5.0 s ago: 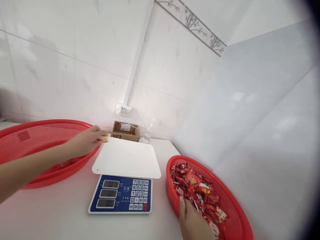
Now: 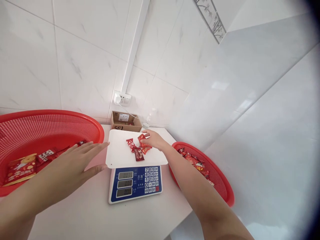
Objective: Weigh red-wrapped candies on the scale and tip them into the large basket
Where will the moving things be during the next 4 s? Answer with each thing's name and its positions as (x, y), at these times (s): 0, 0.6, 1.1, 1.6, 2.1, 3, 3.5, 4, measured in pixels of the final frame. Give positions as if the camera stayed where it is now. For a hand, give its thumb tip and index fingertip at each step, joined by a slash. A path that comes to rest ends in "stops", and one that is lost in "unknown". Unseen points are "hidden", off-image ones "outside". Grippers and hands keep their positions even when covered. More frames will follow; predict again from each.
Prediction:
small orange-red wrapped candy: hidden hidden (152, 138) (153, 157) (153, 157) (153, 157) (153, 157) (159, 153)
right hand: (141, 141)/(141, 132) (145, 137)/(146, 135) (151, 134)/(149, 134) (151, 141)/(148, 134) (153, 142)/(152, 135) (181, 173)/(181, 177) (171, 168)/(171, 161) (161, 154)/(157, 152)

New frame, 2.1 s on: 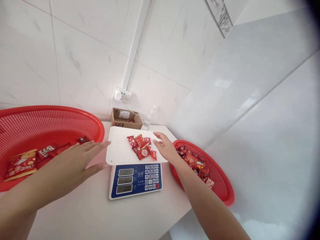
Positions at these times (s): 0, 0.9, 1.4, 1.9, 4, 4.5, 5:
small orange-red wrapped candy: (154, 155) (154, 155) (154, 155) (160, 151) hidden hidden hidden
right hand: (154, 140)/(153, 133) (182, 171)/(182, 174) (172, 165)/(172, 159) (162, 151)/(158, 149) (179, 167)/(179, 168) stops

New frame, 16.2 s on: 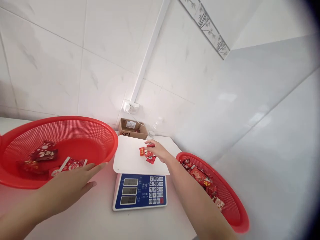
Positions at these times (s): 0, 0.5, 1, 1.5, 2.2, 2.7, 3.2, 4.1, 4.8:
second handful of red-wrapped candies: (149, 153) (146, 151) (143, 157) stops
right hand: (146, 149)/(146, 144) (142, 140)/(144, 140) (147, 142)/(148, 142) (148, 147)/(149, 145) (145, 147)/(142, 148) (139, 146)/(138, 152) (155, 140)/(149, 138) (153, 151)/(148, 148) (186, 178)/(185, 179)

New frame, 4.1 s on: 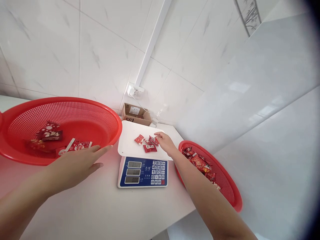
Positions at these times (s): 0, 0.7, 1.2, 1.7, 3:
red candy packet with white lettering: hidden hidden hidden (190, 146) (156, 131)
right hand: (158, 138)/(153, 135) (189, 166)/(187, 166) (194, 177)/(191, 175) (193, 146)/(193, 143) (160, 131)/(161, 126)

